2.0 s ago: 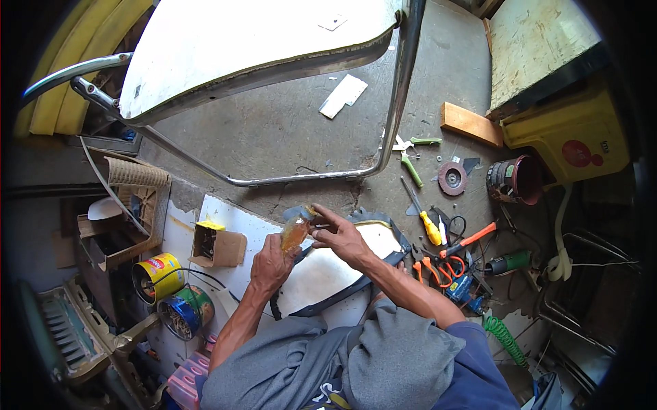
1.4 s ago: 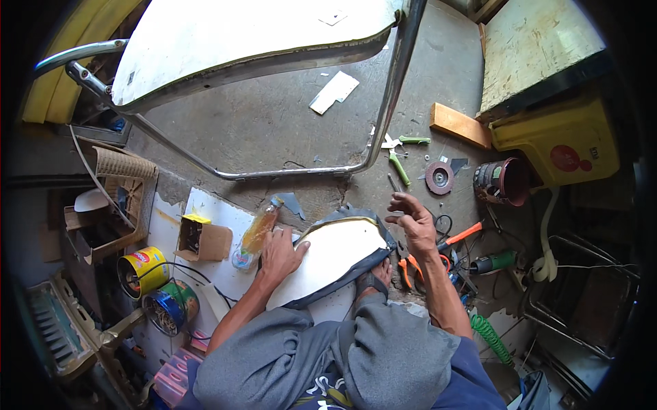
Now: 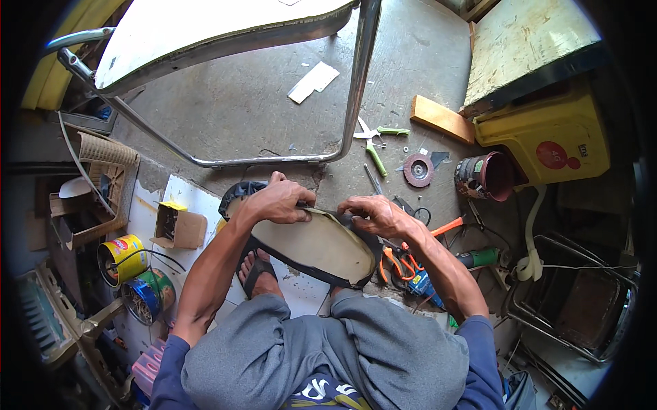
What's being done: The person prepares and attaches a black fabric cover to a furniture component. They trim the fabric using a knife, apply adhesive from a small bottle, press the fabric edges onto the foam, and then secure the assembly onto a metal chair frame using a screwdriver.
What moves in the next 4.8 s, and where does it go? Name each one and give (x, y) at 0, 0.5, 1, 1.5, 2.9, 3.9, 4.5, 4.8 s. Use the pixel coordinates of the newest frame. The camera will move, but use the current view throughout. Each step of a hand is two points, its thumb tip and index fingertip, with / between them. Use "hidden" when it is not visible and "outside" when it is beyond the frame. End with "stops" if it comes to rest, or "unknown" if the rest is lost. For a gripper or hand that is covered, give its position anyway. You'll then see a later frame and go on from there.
plywood panel with black fabric cover: (303, 238) (303, 239) (301, 242) (303, 251) (296, 257) (291, 272) (286, 278) (282, 278)
left hand: (307, 221)/(304, 211) (304, 224)/(299, 215) (296, 225)/(289, 213) (290, 225)/(285, 213) (280, 232)/(278, 221) (291, 262)/(275, 248) (290, 264)/(279, 245) (325, 249)/(318, 250)
right hand: (360, 224)/(341, 211) (368, 231)/(344, 221) (382, 240)/(359, 233) (360, 235)/(327, 230) (383, 275)/(366, 272) (335, 236)/(336, 232) (332, 268)/(327, 261) (328, 275)/(321, 267)

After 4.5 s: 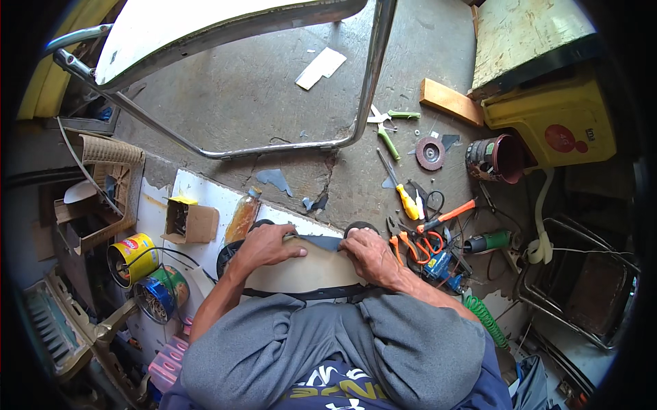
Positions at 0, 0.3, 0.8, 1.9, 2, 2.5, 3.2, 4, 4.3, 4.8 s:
plywood panel with black fabric cover: (303, 266) (298, 267) (294, 270) (337, 216) (339, 214) (333, 216) (330, 211) (329, 210) (342, 206) (326, 207)
small white glue bottle with nozzle: (419, 207) (419, 207) (419, 207) (424, 189) (419, 186) (345, 164) (358, 165) (380, 180) (345, 201) (339, 195)
left hand: (307, 252)/(294, 233) (342, 235)/(333, 236) (340, 246)/(332, 245) (323, 145)/(334, 155) (322, 145)/(333, 155) (316, 147)/(328, 156) (313, 150)/(321, 158) (305, 144)/(321, 158) (302, 160)/(335, 168) (292, 171)/(315, 174)
right hand: (350, 254)/(345, 247) (346, 262)/(339, 253) (347, 273)/(333, 263) (424, 201)/(432, 186) (416, 200)/(425, 181) (354, 179)/(358, 162) (362, 177)/(369, 159) (379, 190)/(377, 159) (350, 209)/(347, 193) (344, 197)/(337, 189)

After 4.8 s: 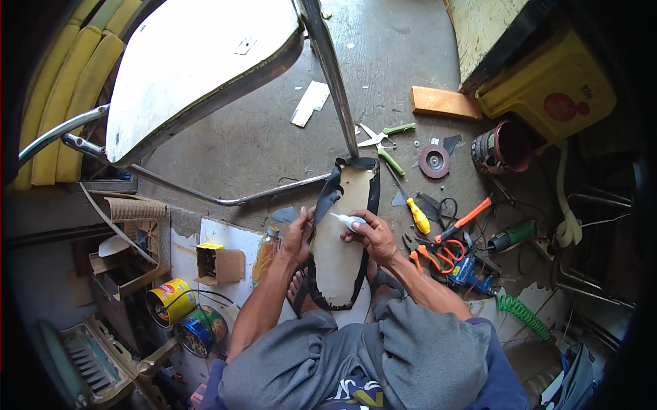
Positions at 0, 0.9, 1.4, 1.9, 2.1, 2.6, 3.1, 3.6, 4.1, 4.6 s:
small white glue bottle with nozzle: (350, 221) (346, 226) (343, 228) (350, 228) (357, 229) (357, 233) (344, 243) (344, 241) (353, 237) (357, 234)
left hand: (304, 207)/(326, 205) (312, 219)/(329, 231) (311, 221)/(327, 234) (318, 220)/(325, 229) (319, 219)/(325, 226) (303, 226)/(328, 228) (306, 237)/(327, 238) (313, 238)/(324, 241) (318, 234)/(325, 244) (319, 232)/(325, 244)
right hand: (354, 223)/(347, 216) (346, 230)/(343, 222) (341, 232)/(341, 224) (348, 231)/(346, 225) (354, 229)/(351, 222) (354, 236)/(349, 229) (343, 248)/(343, 238) (342, 245)/(342, 234) (350, 241)/(348, 233) (355, 237)/(351, 230)

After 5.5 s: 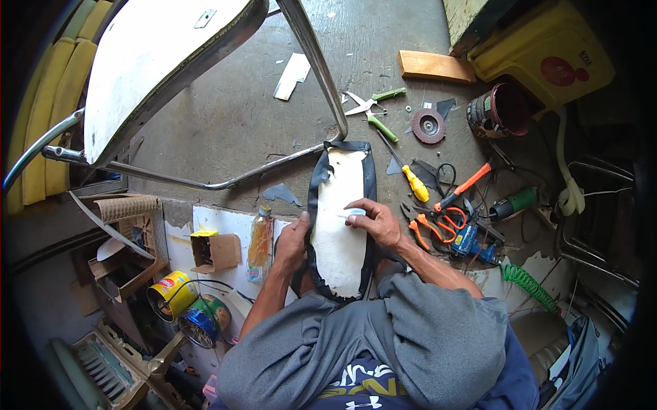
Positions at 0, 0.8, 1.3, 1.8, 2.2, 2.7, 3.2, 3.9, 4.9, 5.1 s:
small white glue bottle with nozzle: (353, 213) (338, 238) (339, 236) (340, 235) (352, 217) (352, 213) (353, 214) (352, 214) (347, 222) (346, 219)
left hand: (306, 215)/(321, 220) (309, 244)/(319, 230) (310, 242)/(321, 233) (310, 242)/(320, 238) (314, 239)/(320, 239) (316, 236)/(320, 238) (306, 226)/(319, 229) (315, 227)/(316, 224) (312, 236)/(308, 233) (295, 238)/(297, 238)
right hand: (350, 219)/(345, 211) (337, 246)/(333, 233) (338, 243)/(335, 231) (338, 240)/(336, 228) (348, 222)/(344, 215) (349, 219)/(344, 211) (350, 220)/(345, 212) (349, 220)/(344, 213) (345, 230)/(342, 219) (343, 226)/(340, 215)

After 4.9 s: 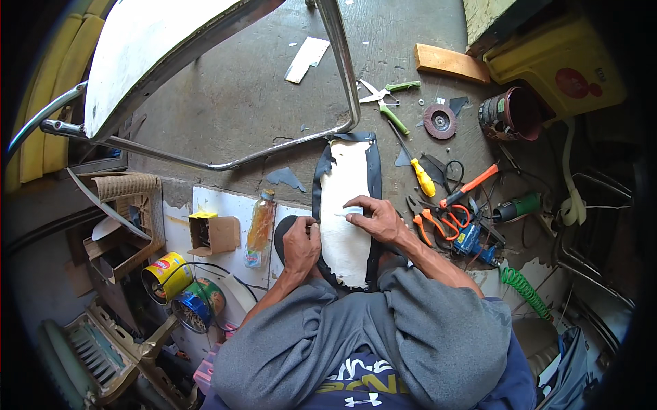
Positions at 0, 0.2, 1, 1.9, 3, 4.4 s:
plywood panel with black fabric cover: (347, 212) (344, 211) (344, 211) (344, 211) (345, 213) (328, 230)
small white glue bottle with nozzle: (352, 211) (352, 208) (342, 222) (349, 211) (357, 201) (449, 172)
left hand: (314, 223)/(311, 219) (297, 224)/(299, 224) (311, 227)/(310, 224) (301, 220)/(308, 216) (301, 198)/(313, 197) (357, 203)/(356, 178)
right hand: (350, 219)/(347, 207) (348, 215)/(346, 204) (342, 229)/(337, 215) (346, 218)/(344, 207) (353, 206)/(349, 198) (387, 216)/(380, 184)

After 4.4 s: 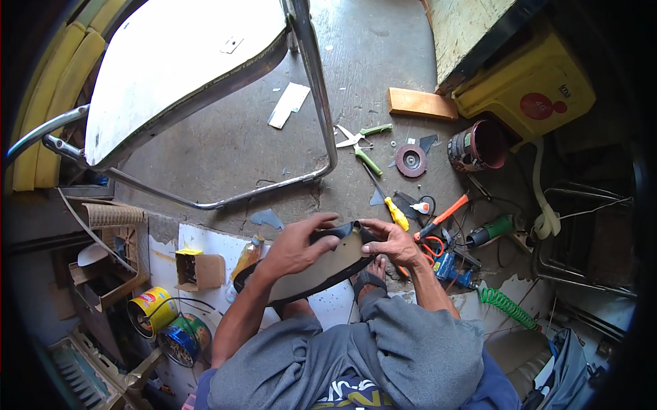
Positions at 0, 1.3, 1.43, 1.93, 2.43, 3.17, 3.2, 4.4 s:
plywood panel with black fabric cover: (310, 266) (301, 275) (302, 275) (303, 278) (308, 276) (314, 276) (314, 276) (315, 285)
left hand: (336, 241)/(334, 219) (352, 255)/(356, 235) (351, 255)/(356, 236) (348, 261)/(357, 246) (346, 262)/(357, 249) (348, 267)/(361, 250) (349, 268)/(360, 251) (348, 255)/(342, 254)
right hand: (364, 252)/(357, 223) (364, 256)/(358, 245) (362, 261)/(358, 246) (366, 272)/(357, 253) (377, 243)/(369, 241) (366, 254)/(368, 251) (366, 253)/(368, 252) (352, 256)/(353, 253)

